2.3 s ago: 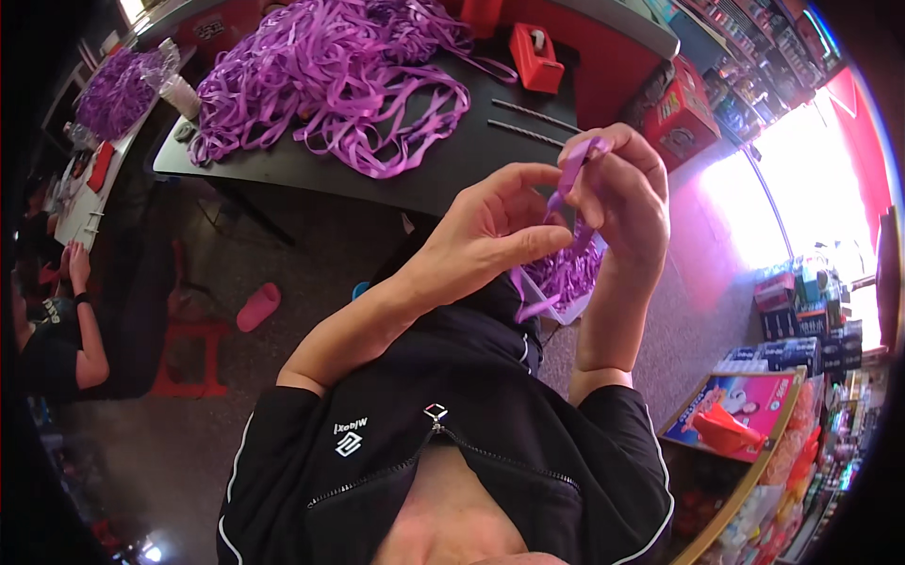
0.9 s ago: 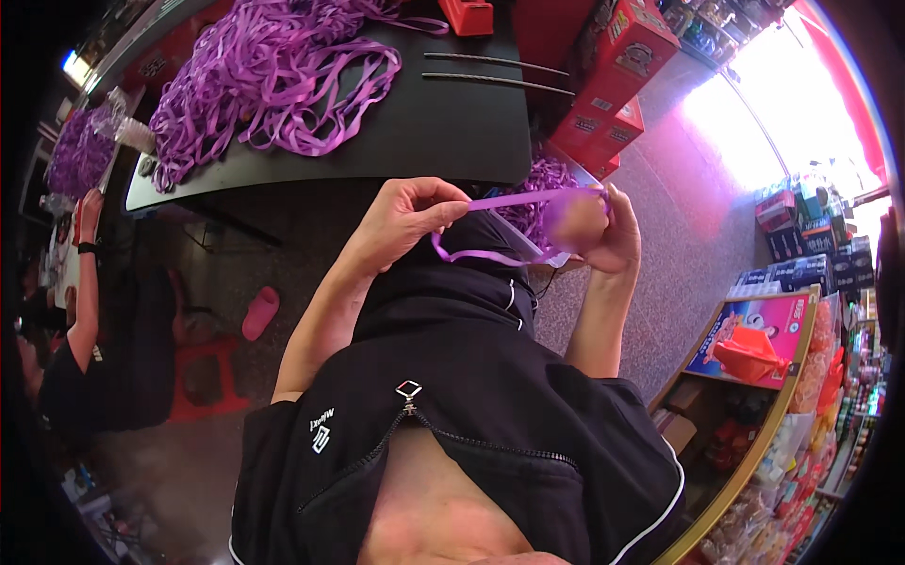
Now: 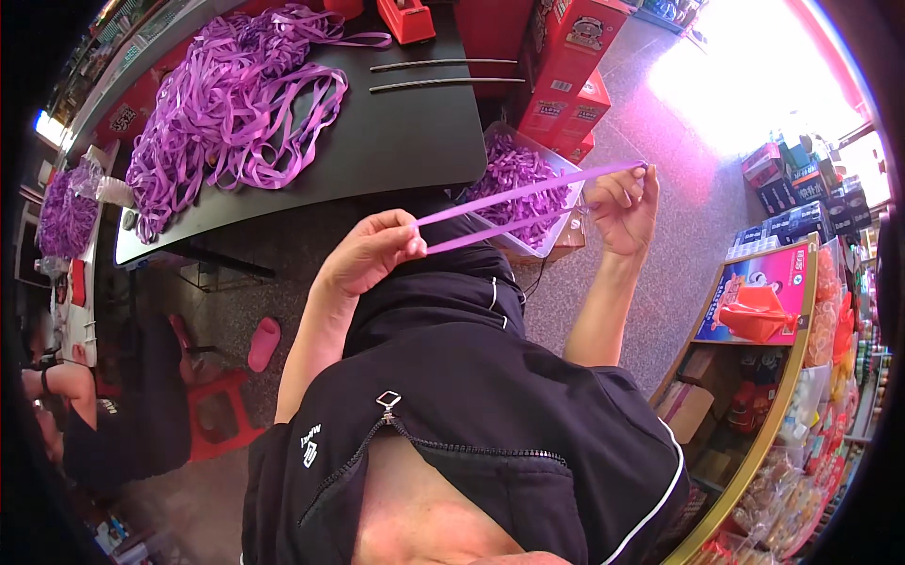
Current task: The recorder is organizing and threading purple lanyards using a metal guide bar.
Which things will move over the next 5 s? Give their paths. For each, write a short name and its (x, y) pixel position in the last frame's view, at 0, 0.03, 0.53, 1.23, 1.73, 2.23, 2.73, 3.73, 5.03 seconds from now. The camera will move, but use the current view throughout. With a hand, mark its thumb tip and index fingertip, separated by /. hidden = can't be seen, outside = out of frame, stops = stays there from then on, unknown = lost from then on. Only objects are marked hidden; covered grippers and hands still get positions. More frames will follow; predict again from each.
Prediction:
purple lanyard: (523, 201) (528, 201) (561, 104) (492, 76) (494, 94) (494, 101) (491, 122) (498, 151) (515, 155)
left hand: (408, 229)/(414, 231) (416, 233)/(425, 232) (433, 216)/(448, 199) (494, 58)/(490, 57) stops
right hand: (654, 168)/(645, 179) (656, 166)/(648, 178) (562, 82)/(553, 85) (499, 73)/(483, 77) (504, 79)/(499, 73) (496, 125)/(496, 121) (480, 182)/(480, 179) (506, 248)/(504, 242) (538, 254)/(544, 237)

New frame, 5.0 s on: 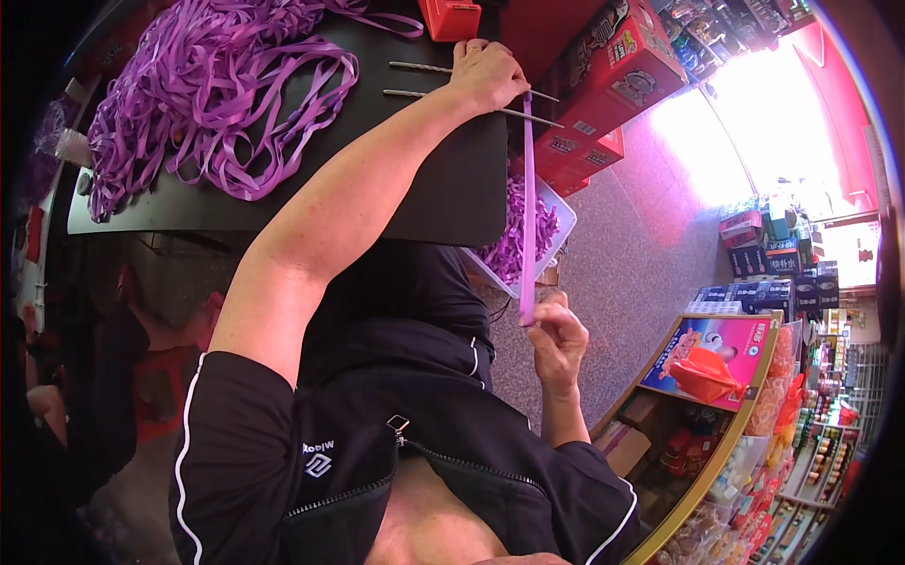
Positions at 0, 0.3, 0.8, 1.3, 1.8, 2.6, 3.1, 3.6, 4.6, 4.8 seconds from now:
purple lanyard: (529, 209) (573, 194) (545, 52) (521, 110) (517, 130) (542, 96) (530, 97) (525, 111) (529, 106) (529, 104)
left hand: (524, 89)/(521, 85) (522, 87)/(519, 83) (519, 91)/(518, 87) (509, 94)/(513, 90) (510, 89)/(522, 84) (509, 89)/(523, 84) (508, 89)/(520, 82) (508, 88)/(524, 85) (530, 50)/(516, 88) (495, 37)/(510, 76)
right hand: (533, 330)/(542, 313) (638, 307)/(643, 289) outside (529, 66)/(509, 59) (529, 206)/(509, 195) (625, 71)/(599, 36) (560, 59)/(539, 47) (558, 145)/(546, 128) (570, 114)/(548, 112) (569, 113)/(549, 110)

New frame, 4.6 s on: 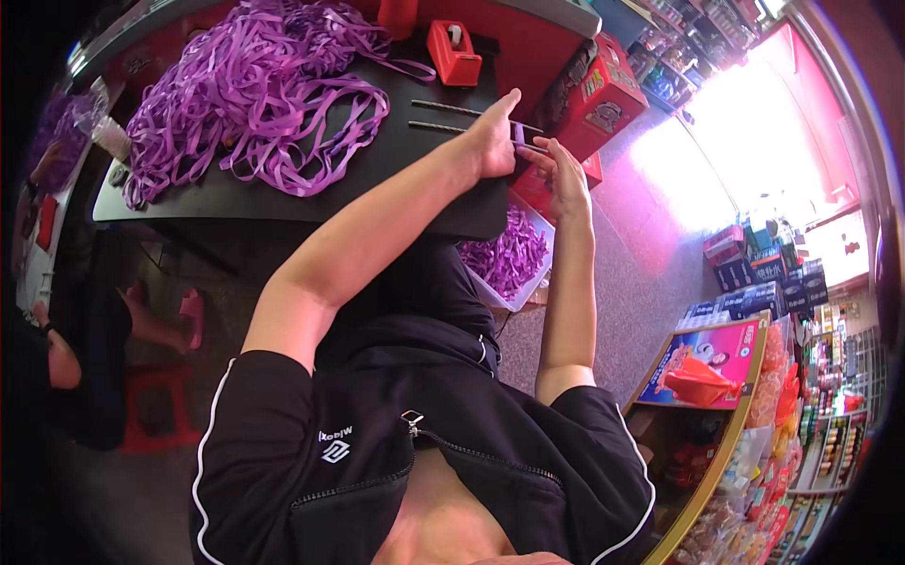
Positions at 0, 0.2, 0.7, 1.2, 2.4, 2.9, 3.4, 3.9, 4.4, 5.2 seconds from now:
piece of clear tape: hidden hidden hidden hidden hidden (473, 59) (486, 80) (534, 114) (532, 123) (530, 125)
left hand: (519, 92)/(508, 123) (493, 82)/(503, 114) (500, 80)/(519, 115) (495, 79)/(517, 115) (493, 80)/(531, 87) (478, 79)/(524, 99) (481, 80)/(513, 102) (516, 98)/(519, 109) (528, 114)/(528, 119) (524, 113)/(521, 113)
right hand: (552, 141)/(534, 142) (550, 140)/(534, 140) (484, 34)/(485, 43) (476, 29)/(483, 36) (475, 64)/(480, 69) (475, 61)/(474, 65) (487, 81)/(485, 85) (541, 123)/(538, 125) (540, 120)/(530, 126) (540, 120)/(532, 118)

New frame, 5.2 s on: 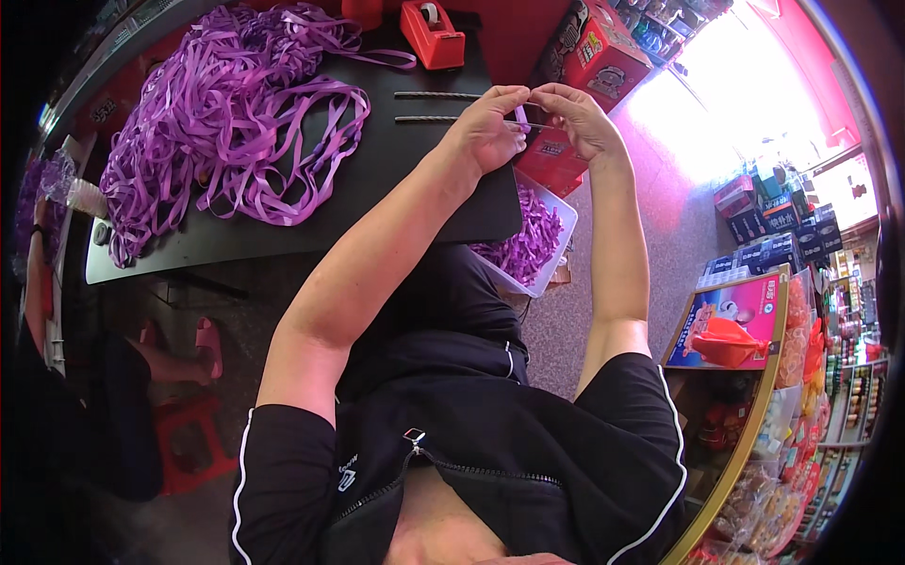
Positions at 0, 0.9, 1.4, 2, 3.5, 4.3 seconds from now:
left hand: (522, 89)/(519, 90) (511, 87)/(506, 80) (511, 87)/(506, 81) (509, 82)/(501, 101) (504, 82)/(511, 89) (499, 79)/(510, 88)
right hand: (541, 94)/(531, 94) (516, 110)/(525, 115) (516, 118)/(528, 118) (523, 125)/(510, 122) (564, 104)/(542, 112) (543, 111)/(533, 125)

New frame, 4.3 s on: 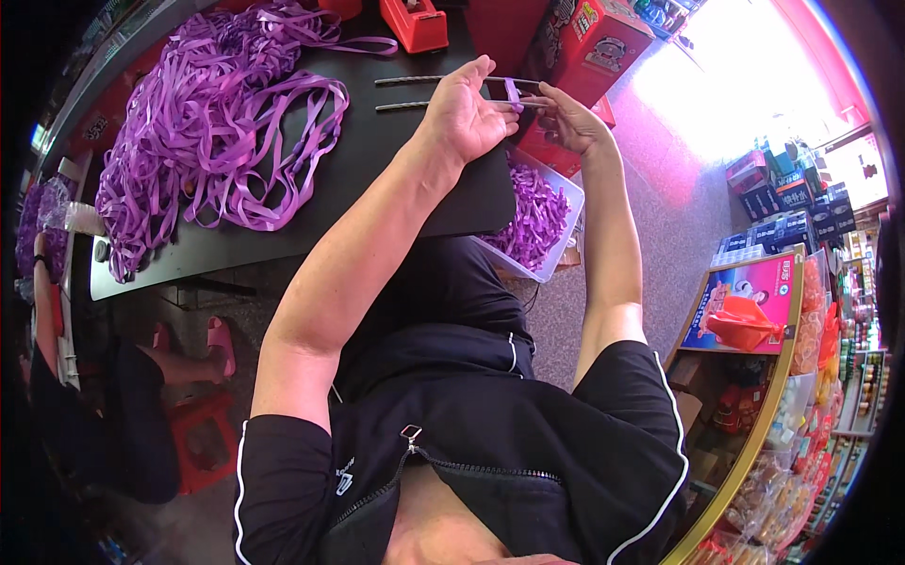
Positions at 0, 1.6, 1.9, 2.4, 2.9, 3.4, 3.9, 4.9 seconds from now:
left hand: (487, 56)/(502, 65) (478, 56)/(483, 72) (481, 59)/(488, 66) (484, 56)/(492, 66) (477, 54)/(484, 68) (475, 53)/(483, 67) (476, 53)/(482, 66) (495, 75)/(509, 85)
right hand: (542, 88)/(532, 103) (520, 87)/(526, 81) (508, 95)/(513, 81) (512, 86)/(520, 80) (509, 78)/(517, 80) (533, 88)/(540, 99) (536, 85)/(535, 88) (544, 63)/(544, 72)

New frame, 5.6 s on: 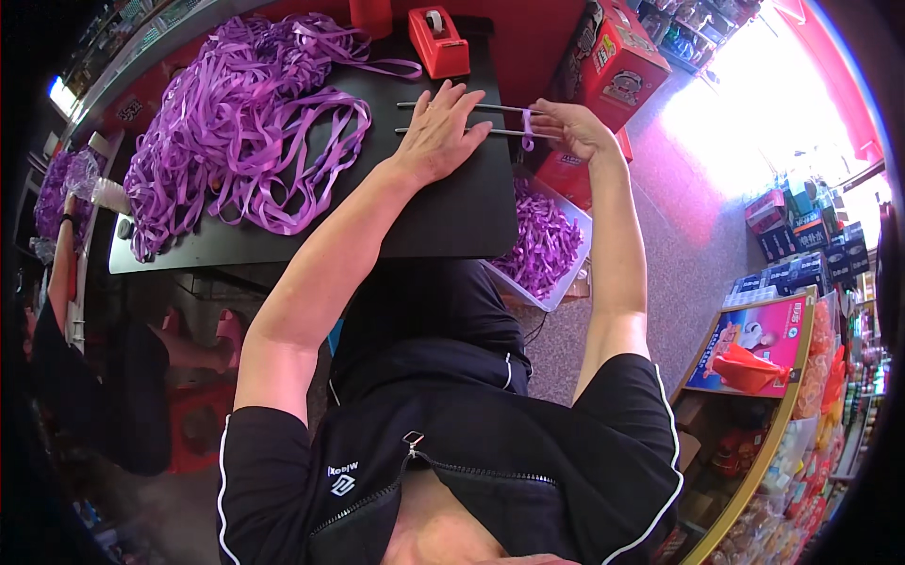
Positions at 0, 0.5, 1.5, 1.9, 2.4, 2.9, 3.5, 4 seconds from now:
tangled purple lanyard: hidden hidden hidden (312, 173) (307, 179) (259, 141) (286, 126) (432, 57)
left hand: (486, 128)/(477, 94) (490, 132)/(486, 101) (513, 141)/(521, 105) (464, 339)/(480, 321) (386, 308)/(369, 282) (387, 306)/(370, 282) (336, 266)/(332, 255) (386, 135)/(374, 96)
right hand: (538, 103)/(530, 111) (540, 130)/(534, 136) (582, 178)/(587, 170) (582, 103)/(576, 96) (317, 156)/(310, 149) (267, 16)/(266, 10) unknown

